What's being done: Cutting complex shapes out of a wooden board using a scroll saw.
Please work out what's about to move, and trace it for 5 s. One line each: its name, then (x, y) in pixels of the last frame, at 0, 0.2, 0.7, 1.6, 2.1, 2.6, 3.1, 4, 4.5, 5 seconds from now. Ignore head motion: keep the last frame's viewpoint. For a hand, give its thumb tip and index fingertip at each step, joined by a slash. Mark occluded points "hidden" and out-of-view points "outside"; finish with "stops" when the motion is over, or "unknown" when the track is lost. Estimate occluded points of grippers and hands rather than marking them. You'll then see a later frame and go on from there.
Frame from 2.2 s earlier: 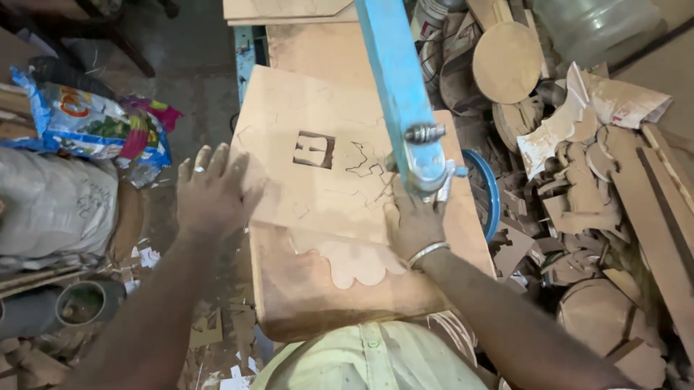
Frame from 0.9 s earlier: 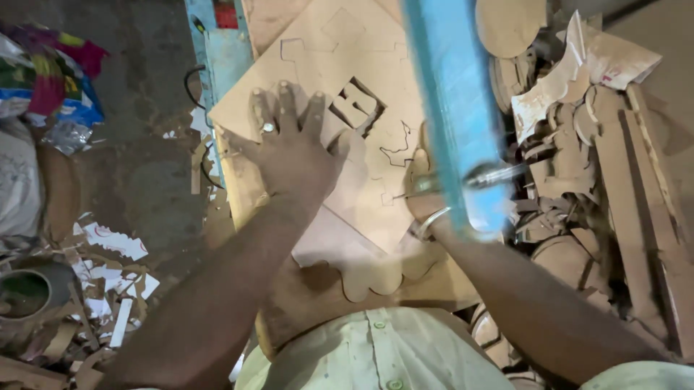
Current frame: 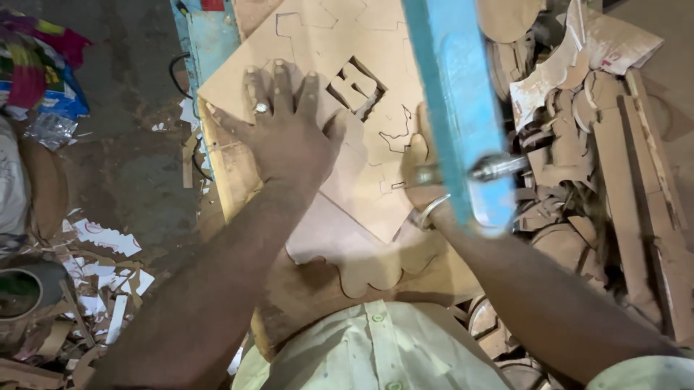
square wooden board with cut-out pattern: (338, 103) (342, 99) (355, 93) (371, 106) (374, 90) (347, 85) (339, 96) (344, 78) stops
left hand: (339, 115)/(310, 74) (337, 112)/(310, 70) (309, 76)/(262, 28) (280, 60)/(232, 32) (257, 40)/(248, 60) (353, 202)/(364, 129) (351, 183)/(337, 128) (284, 229)/(241, 193) (275, 256)/(233, 224) (272, 264)/(234, 235)
right hand: (411, 140)/(428, 104) (414, 136)/(426, 103) (414, 144)/(425, 110) (422, 136)/(435, 97) (428, 124)/(435, 89) (441, 133)/(441, 104) (496, 256)/(506, 228) (495, 246)/(500, 225) (482, 247)/(485, 222) (482, 252)/(483, 225)

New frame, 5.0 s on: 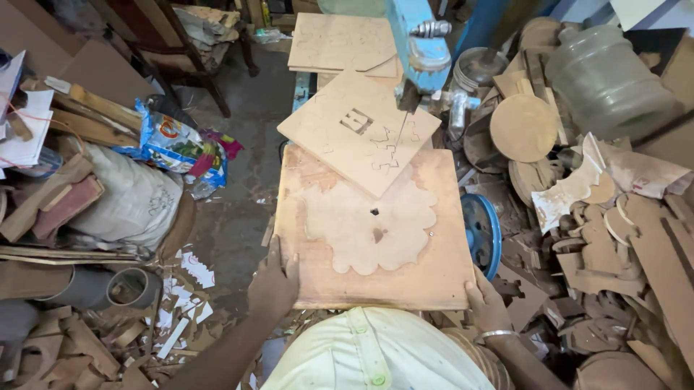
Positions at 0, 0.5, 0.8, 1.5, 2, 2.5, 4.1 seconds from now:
left hand: (296, 260)/(273, 236) (296, 259)/(274, 236) (296, 259)/(273, 234) (295, 259)/(272, 233) (297, 259)/(275, 234) (296, 257)/(275, 230) (427, 140)/(442, 111)
right hand: (468, 282)/(467, 264) (468, 283)/(467, 264) (468, 283)/(468, 266) (467, 284)/(468, 267) (468, 283)/(468, 266) (468, 282)/(467, 266) outside

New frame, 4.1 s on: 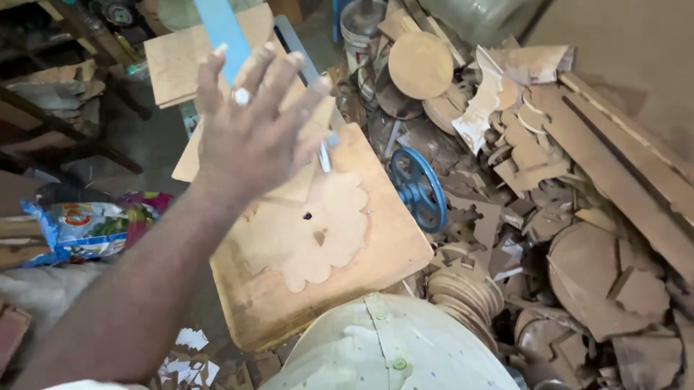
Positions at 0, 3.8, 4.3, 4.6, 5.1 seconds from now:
metal wrench with white cord: hidden (554, 321) (489, 288) (528, 259) (418, 168)
left hand: (317, 130)/(312, 96) (373, 106)/(354, 94) (394, 112)/(367, 105) (389, 102)/(362, 102) (386, 101)/(358, 108)
right hand: (503, 368)/(500, 357) (571, 296)/(546, 300) (489, 293)/(484, 296) (519, 263)/(517, 244) (442, 184)/(438, 166)

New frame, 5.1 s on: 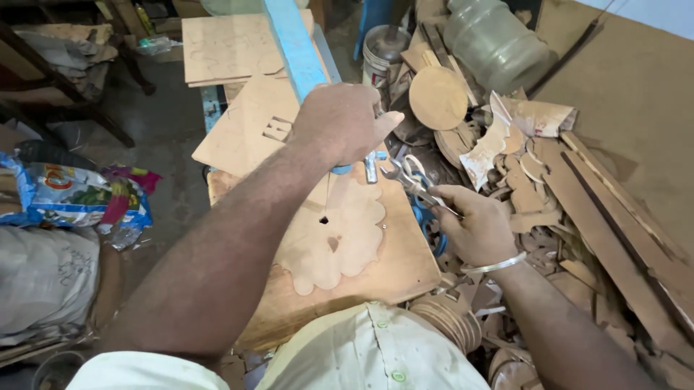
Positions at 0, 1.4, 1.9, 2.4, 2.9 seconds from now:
metal wrench with white cord: (418, 190) (378, 201) (383, 147) (399, 164) (379, 220)
left hand: (398, 119)/(367, 121) (398, 134)/(370, 140) (318, 131)/(307, 114) (326, 227)/(331, 215) (288, 279)/(285, 265)
right hand: (440, 209)/(438, 190) (376, 213)/(373, 203) (375, 138)/(370, 132) (397, 180)/(401, 170) (351, 270)/(357, 260)

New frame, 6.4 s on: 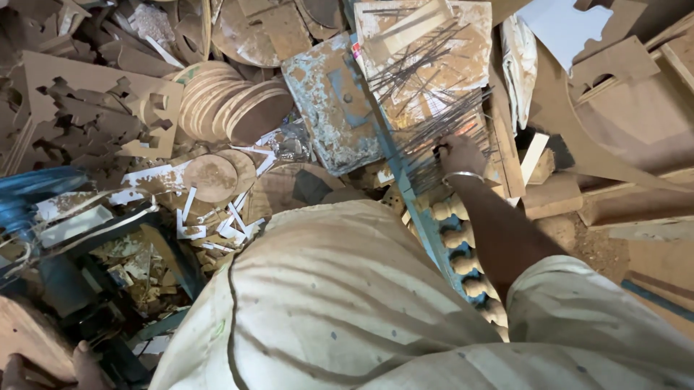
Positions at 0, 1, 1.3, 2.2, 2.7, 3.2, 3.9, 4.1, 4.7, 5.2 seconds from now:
right hand: (440, 148)/(442, 142) (443, 142)/(442, 141) (444, 142)/(442, 138) (452, 132)/(450, 129) (428, 142)/(428, 135) (434, 141)/(433, 136) (417, 143)/(415, 139) (428, 137)/(430, 132) (444, 142)/(448, 137) (446, 141)/(451, 140)

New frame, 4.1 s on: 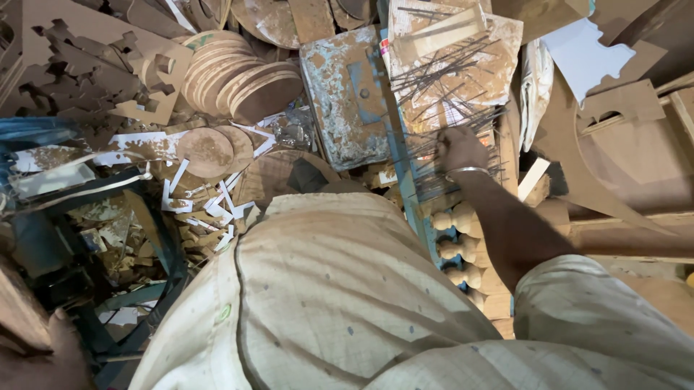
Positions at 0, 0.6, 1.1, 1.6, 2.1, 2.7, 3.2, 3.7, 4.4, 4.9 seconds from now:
left hand: (59, 335)/(17, 347) (61, 331)/(24, 341) (63, 327)/(49, 334) (64, 336)/(21, 346) (68, 332)/(25, 343) (69, 327)/(29, 341) (70, 329)/(38, 340) (71, 328)/(45, 341) (69, 334)/(44, 344) (69, 334)/(35, 343)
right hand: (439, 144)/(441, 139) (452, 150)/(457, 146) (454, 150)/(458, 150) (455, 145)/(462, 150) (454, 148)/(463, 150) (442, 149)/(446, 147) (442, 156)/(440, 139) (443, 156)/(442, 139) (440, 142)/(444, 141) (439, 142)/(443, 142)

